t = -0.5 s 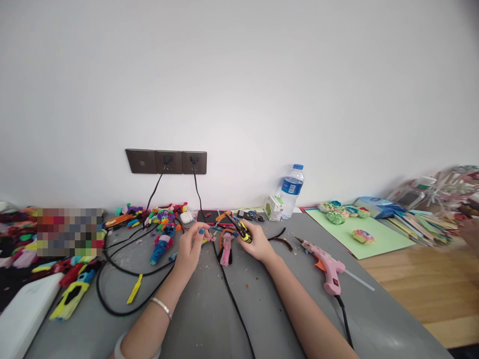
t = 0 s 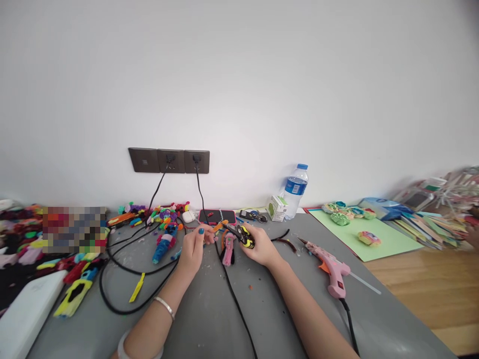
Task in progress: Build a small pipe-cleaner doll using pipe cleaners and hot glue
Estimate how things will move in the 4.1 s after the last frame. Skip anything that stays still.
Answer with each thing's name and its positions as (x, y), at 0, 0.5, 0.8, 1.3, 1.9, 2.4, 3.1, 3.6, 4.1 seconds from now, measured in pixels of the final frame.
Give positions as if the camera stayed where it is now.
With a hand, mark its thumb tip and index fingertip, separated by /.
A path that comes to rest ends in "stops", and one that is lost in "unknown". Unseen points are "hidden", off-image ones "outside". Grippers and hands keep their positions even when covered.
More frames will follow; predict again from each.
yellow and black pliers: (242, 235) (239, 234) (238, 235) (240, 236) (251, 237) (252, 230) (251, 222) stops
short orange pipe cleaner piece: (220, 225) (211, 226) (211, 227) (215, 231) (232, 235) (236, 218) (238, 202) stops
left hand: (203, 228)/(216, 232) (203, 226)/(213, 228) (206, 229)/(215, 228) (212, 234)/(218, 230) (214, 245)/(221, 231) (200, 232)/(213, 229) (197, 223)/(195, 238) (217, 231)/(214, 243) (220, 239)/(220, 251)
right hand: (243, 243)/(241, 240) (241, 242)/(236, 237) (241, 243)/(237, 238) (242, 245)/(235, 237) (246, 241)/(246, 234) (249, 236)/(252, 233) (248, 230)/(254, 230) stops

